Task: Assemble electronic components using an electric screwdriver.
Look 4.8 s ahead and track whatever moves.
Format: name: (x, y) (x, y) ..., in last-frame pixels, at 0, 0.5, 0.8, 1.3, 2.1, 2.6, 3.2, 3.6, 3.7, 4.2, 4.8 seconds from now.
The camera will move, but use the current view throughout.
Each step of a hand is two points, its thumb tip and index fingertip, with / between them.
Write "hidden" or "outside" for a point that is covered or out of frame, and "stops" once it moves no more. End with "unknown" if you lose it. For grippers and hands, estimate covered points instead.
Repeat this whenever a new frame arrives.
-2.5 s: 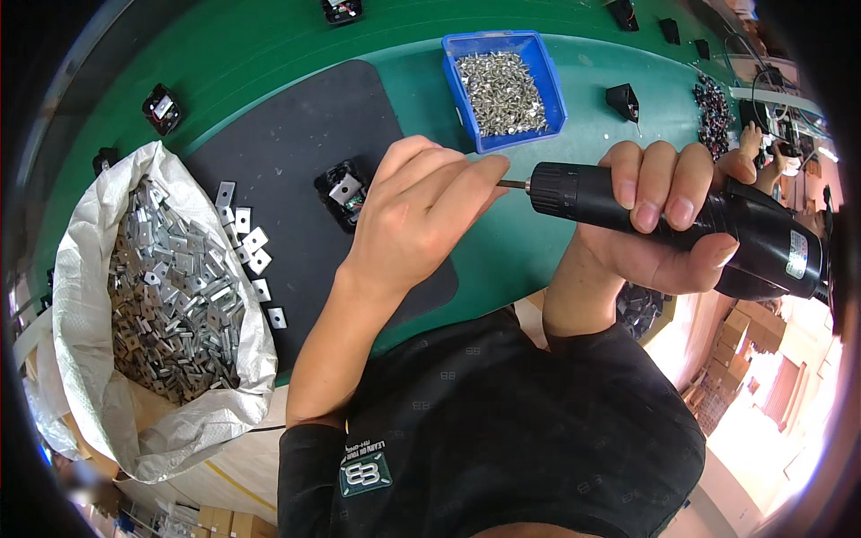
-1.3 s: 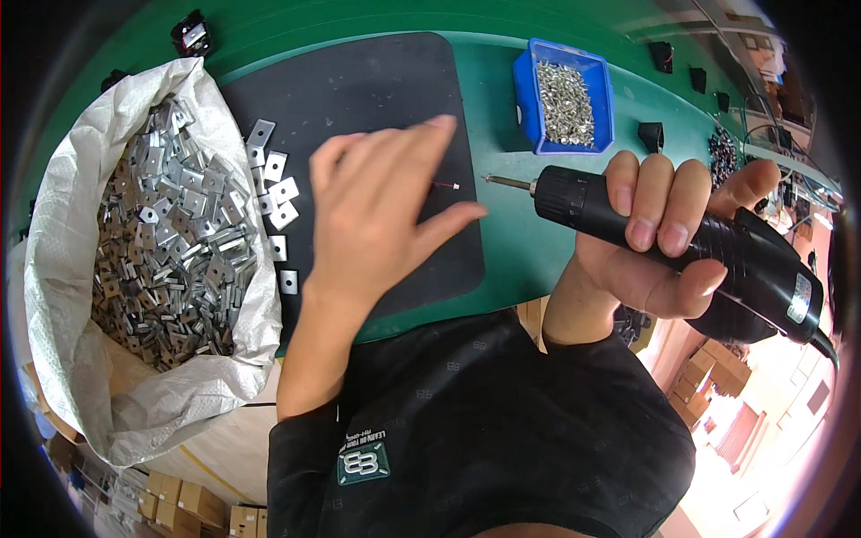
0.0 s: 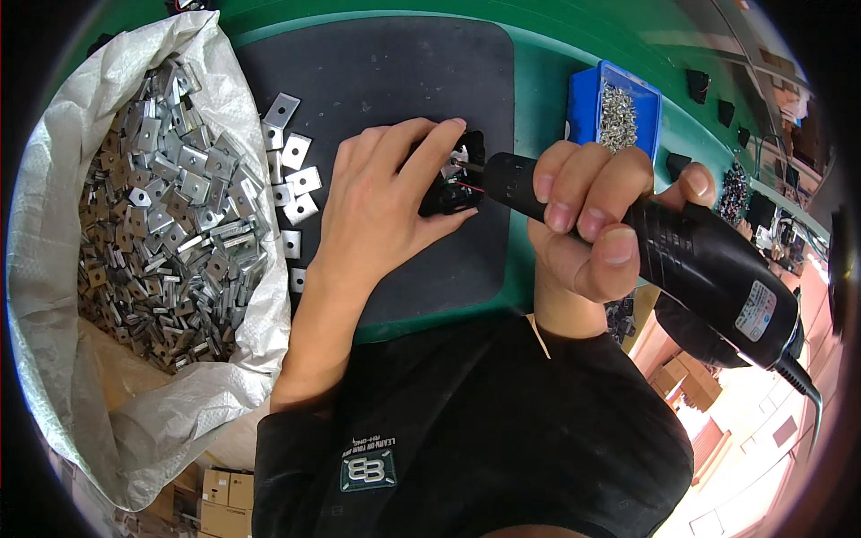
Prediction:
black electric screwdriver: (646, 242) (640, 242) (630, 242) (589, 221) (720, 321) (798, 277) hidden hidden (820, 169) (786, 177) (783, 201)
black plastic housing with wires: (453, 175) (452, 172) (452, 176) (446, 173) (449, 174) (577, 15) hidden hidden hidden hidden outside
black plastic housing with wires: hidden hidden hidden hidden hidden (707, 91) (707, 91) (686, 79) (676, 79) (674, 61) (434, 190)
left hand: (451, 209)/(459, 126) (451, 208)/(459, 127) (453, 206)/(466, 130) (453, 211)/(463, 133) (456, 202)/(466, 123) (564, 62)/outside (613, 45)/outside (660, 87)/(667, 54) (653, 82)/(662, 57) (638, 91)/(645, 62) (456, 236)/(460, 146)
right hand: (608, 241)/(714, 170) (578, 238)/(680, 207) (576, 254)/(738, 144) (551, 274)/(691, 177) unknown

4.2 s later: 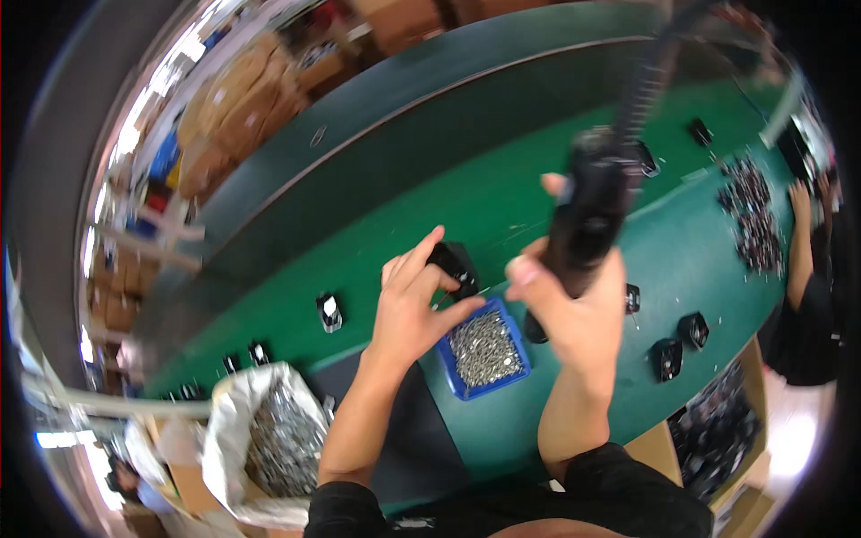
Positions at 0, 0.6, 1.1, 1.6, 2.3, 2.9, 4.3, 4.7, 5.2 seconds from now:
black electric screwdriver: (581, 229) (581, 271) (578, 335) (591, 346) (577, 347) (568, 351) (572, 413) (599, 412) (488, 467)
black plastic housing with wires: (453, 270) (389, 425) (386, 419) stops
square metal plate with hole: (326, 398) (326, 398) (333, 392) (371, 410) (368, 415) (397, 417) (390, 410) stops
left hand: (470, 305)/(446, 291) (417, 445)/(385, 403) (355, 412)/(335, 396) (369, 414)/(363, 405) (369, 419)/(360, 420) (393, 423)/(381, 420) (486, 394)/(473, 385) (485, 393)/(469, 387) (458, 442)/(443, 425)
right hand: (507, 264)/(540, 199) (554, 260)/(563, 169) (544, 323)/(586, 263) (591, 332)/(611, 271) (579, 334)/(591, 275) (577, 337)/(573, 280) (610, 449)/(606, 372) (645, 445)/(652, 370) (498, 530)/(481, 456)

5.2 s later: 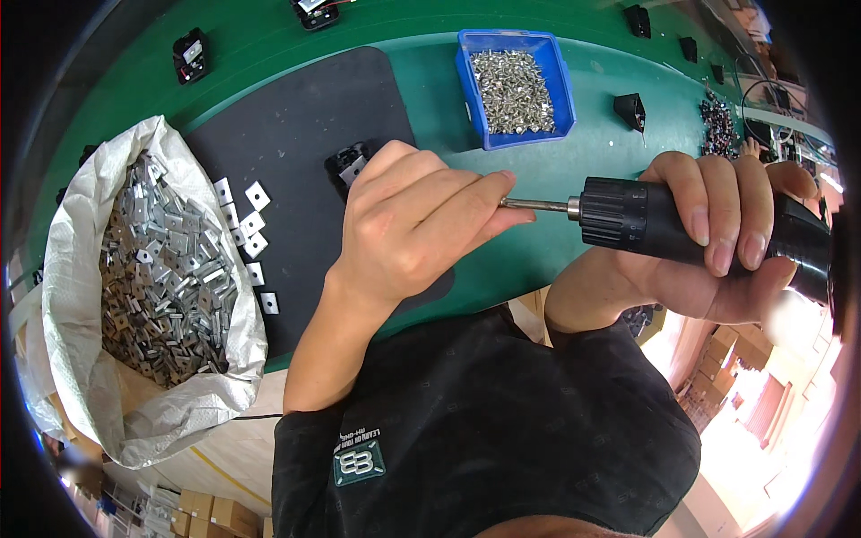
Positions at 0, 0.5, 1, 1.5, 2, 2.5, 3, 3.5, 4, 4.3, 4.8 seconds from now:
black electric screwdriver: (713, 229) (669, 221) (499, 124) (464, 113) (436, 150) (668, 71) outside hidden (713, 2) outside (682, 11)
black plastic housing with wires: (350, 168) (350, 168) (370, 181) (371, 176) (371, 178) (368, 162) hidden hidden hidden hidden outside
black plastic housing with wires: hidden hidden hidden hidden hidden (637, 19) (637, 19) (637, 19) (611, 12) outside (359, 168)
square metal plate with hole: (352, 169) (352, 169) (365, 173) (364, 170) (362, 171) (361, 152) hidden hidden hidden hidden outside
left hand: (513, 217)/(499, 183) (404, 234)/(344, 153) (390, 216)/(351, 141) (391, 213)/(351, 141) (395, 207)/(358, 142) (385, 193)/(346, 124) (412, 32)/outside outside (596, 26)/outside (556, 7)/outside (373, 223)/(310, 139)
right hand: (778, 308)/(807, 193) (736, 306)/(784, 163) (471, 133)/(536, 22) (432, 128)/(499, 19) (399, 174)/(442, 71) unknown

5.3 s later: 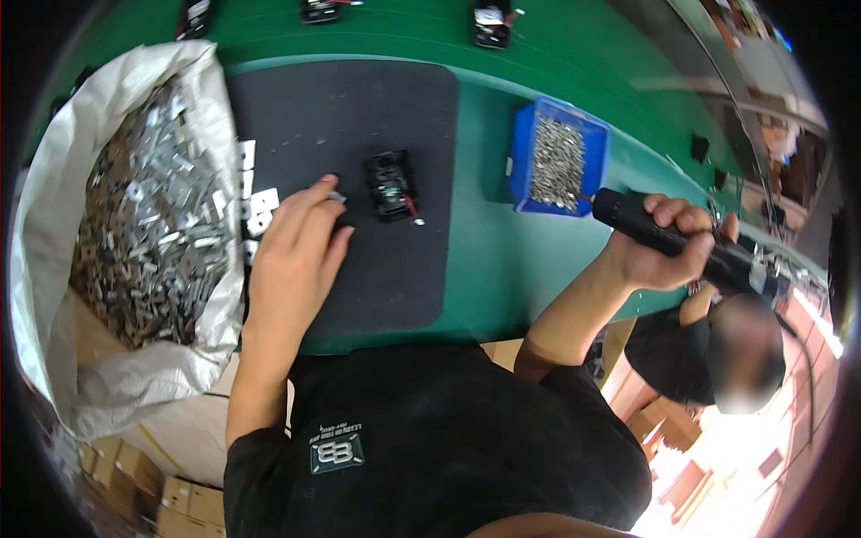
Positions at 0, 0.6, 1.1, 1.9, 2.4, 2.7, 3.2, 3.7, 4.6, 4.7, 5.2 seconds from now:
black electric screwdriver: (686, 242) (683, 259) (682, 280) (651, 281) (628, 294) (632, 309) (624, 322) (614, 288) (542, 214) (540, 217) (525, 209)
black plastic housing with wires: (391, 186) (391, 186) (391, 183) (393, 181) (398, 178) (398, 178) (398, 178) (398, 178) (408, 195) stops
square metal plate with hole: (335, 198) (325, 202) (392, 184) (394, 173) (396, 175) (396, 175) (396, 175) (396, 175) (408, 183) stops
left hand: (340, 232)/(338, 204) (322, 212)/(319, 198) (378, 196)/(369, 187) (387, 178)/(383, 145) (441, 264)/(436, 220) (444, 268)/(439, 241) (450, 292)/(440, 255) (421, 262)/(406, 154) (408, 231)/(411, 150) (407, 231)/(413, 151) (415, 229)/(416, 156)
right hand: (710, 260)/(735, 222) (720, 289)/(745, 251) (718, 317)/(748, 269) (697, 355)/(749, 260) (689, 384)/(752, 268) (687, 403)/(757, 299) (688, 416)/(757, 316) (673, 400)/(745, 265) (547, 241)/(623, 153) (536, 238)/(611, 153) (513, 233)/(579, 168)

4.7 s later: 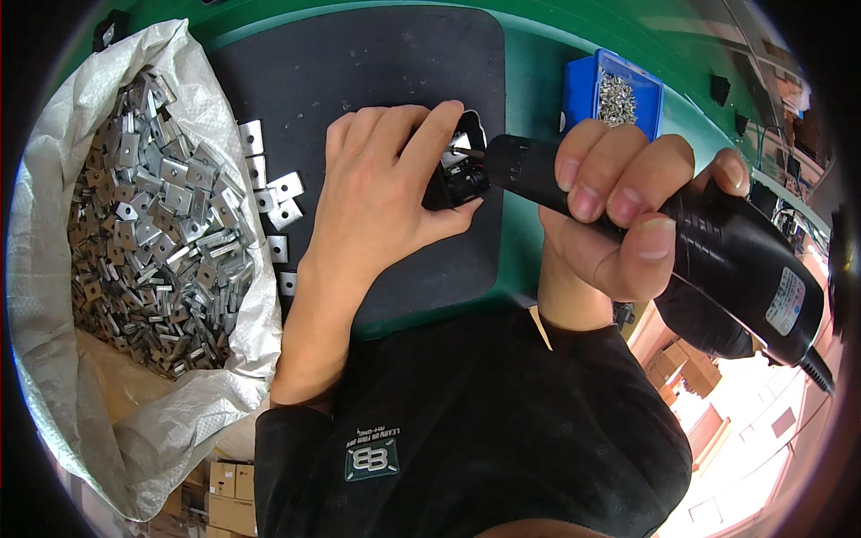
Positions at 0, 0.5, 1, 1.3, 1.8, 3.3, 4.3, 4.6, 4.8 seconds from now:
black electric screwdriver: (659, 222) (646, 214) (627, 244) (622, 190) (609, 73) (791, 249) (720, 110) (726, 129) (722, 133)
black plastic housing with wires: (457, 161) (456, 159) (456, 147) (459, 141) (457, 138) (464, 140) outside stops
square metal plate with hole: (457, 148) (458, 145) (456, 138) (456, 131) (449, 130) (458, 131) outside stops
dark gray work mat: (370, 161) (370, 161) (370, 161) (370, 161) (370, 161) (370, 161) (370, 161) (370, 161) (378, 180)
left hand: (454, 198)/(456, 109) (463, 196)/(462, 115) (472, 189)/(457, 99) (479, 182)/(452, 98) (477, 178)/(453, 96) (456, 166)/(445, 83) (442, 14)/(450, 3) (468, 2)/(478, 12) (461, 16)/(475, 19)
right hand: (651, 245)/(737, 164) (632, 240)/(709, 178) (600, 322)/(761, 205) (616, 271)/(737, 160) (642, 128)/outside unknown

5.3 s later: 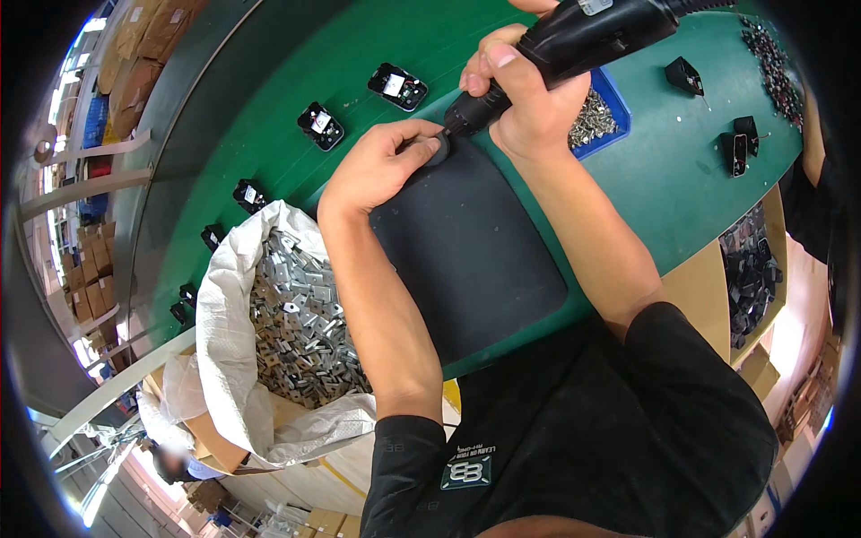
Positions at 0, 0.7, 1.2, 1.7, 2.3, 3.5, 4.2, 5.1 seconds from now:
black electric screwdriver: (558, 47) (545, 37) (533, 38) (543, 38) (551, 32) (666, 32) (548, 28) (519, 43)
left hand: (435, 143)/(440, 137) (430, 143)/(439, 140) (434, 146)/(440, 145) (437, 144)/(445, 137) (435, 143)/(442, 140) (415, 116)/(437, 116) (417, 128)/(427, 123) (420, 127)/(433, 127)
right hand: (479, 49)/(495, 30) (493, 28)/outside (470, 42)/(487, 3) (484, 33)/outside (490, 24)/outside (702, 3)/outside (489, 22)/outside (440, 67)/(454, 11)

